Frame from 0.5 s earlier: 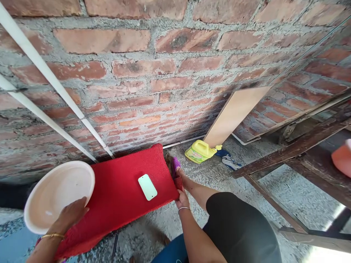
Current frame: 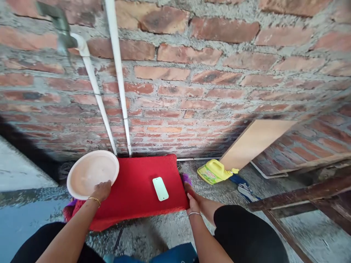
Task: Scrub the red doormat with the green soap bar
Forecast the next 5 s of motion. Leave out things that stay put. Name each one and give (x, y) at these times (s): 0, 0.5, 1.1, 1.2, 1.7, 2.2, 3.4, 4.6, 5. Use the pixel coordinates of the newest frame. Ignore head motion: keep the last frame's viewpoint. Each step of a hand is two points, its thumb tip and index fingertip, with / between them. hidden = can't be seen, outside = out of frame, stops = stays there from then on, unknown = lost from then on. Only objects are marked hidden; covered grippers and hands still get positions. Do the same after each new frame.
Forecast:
green soap bar: (160, 188) (160, 188) (158, 185) (146, 185) (127, 187) (128, 176) (141, 168) (161, 169) (149, 190)
left hand: (108, 188)/(110, 187) (109, 190)/(109, 187) (99, 198)/(102, 191) (96, 197)/(98, 190) (101, 195)/(103, 190) (103, 192)/(104, 191) (107, 193)/(107, 190) (105, 197)/(108, 188) (102, 198)/(107, 188)

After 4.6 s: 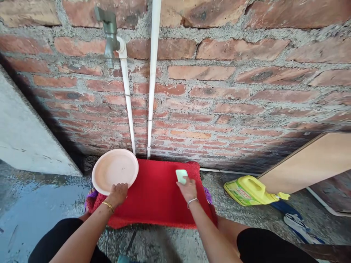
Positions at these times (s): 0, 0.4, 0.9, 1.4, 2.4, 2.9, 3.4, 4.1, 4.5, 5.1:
green soap bar: (182, 177) (168, 197) (178, 205) (156, 228) (150, 207) (144, 205) (175, 205) (172, 190) (169, 189) (140, 198)
left hand: (124, 196)/(127, 187) (121, 196)/(126, 187) (150, 225)/(153, 214) (156, 245)/(155, 215) (152, 217)/(146, 203) (148, 214)/(142, 200) (172, 210)/(166, 194) (177, 201)/(171, 188) (173, 197)/(167, 188) (146, 205)/(137, 197)
right hand: (179, 182)/(182, 177) (168, 207)/(168, 197) (177, 217)/(177, 205) (162, 239)/(152, 225) (182, 209)/(182, 197) (186, 213)/(181, 196) (188, 218)/(185, 195) stops

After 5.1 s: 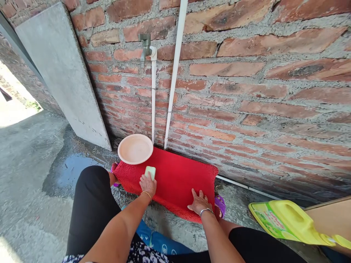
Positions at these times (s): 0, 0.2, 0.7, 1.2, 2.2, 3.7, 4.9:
green soap bar: (150, 174) (170, 184) (178, 195) (148, 177) (166, 168) (145, 172) (157, 160)
left hand: (153, 180)/(148, 173) (167, 193)/(167, 182) (175, 203)/(175, 191) (150, 183)/(146, 176) (168, 176)/(165, 168) (148, 176)/(143, 172) (161, 163)/(156, 160)

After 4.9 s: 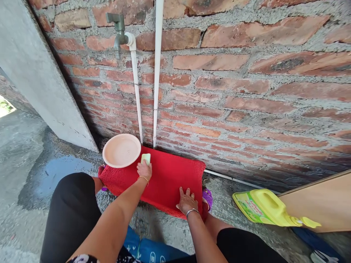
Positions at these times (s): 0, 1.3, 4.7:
green soap bar: (145, 160) (153, 155) (196, 193)
left hand: (149, 163)/(144, 161) (156, 158)/(152, 156) (125, 171)/(129, 163)
right hand: (178, 206)/(180, 188) (181, 205)/(180, 188) (187, 190)/(195, 189)

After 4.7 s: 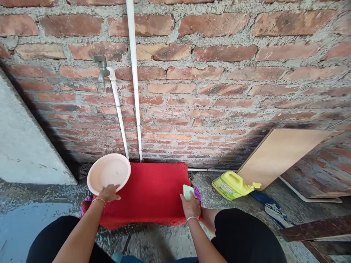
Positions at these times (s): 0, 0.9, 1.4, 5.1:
green soap bar: (188, 193) (161, 200) (158, 197) hidden
left hand: (118, 196)/(119, 185) (116, 191)/(119, 187) (114, 190)/(118, 188) (120, 195)/(124, 188)
right hand: (180, 193)/(186, 189) (162, 208)/(162, 195) (158, 205)/(158, 194) unknown

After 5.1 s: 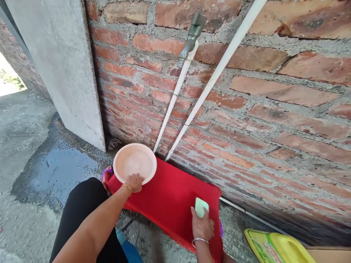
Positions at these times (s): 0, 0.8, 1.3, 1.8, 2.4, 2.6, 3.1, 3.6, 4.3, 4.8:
green soap bar: hidden (175, 196) (212, 216) (163, 178) (185, 186) (159, 174) (213, 204) (169, 173) (165, 165) (218, 199)

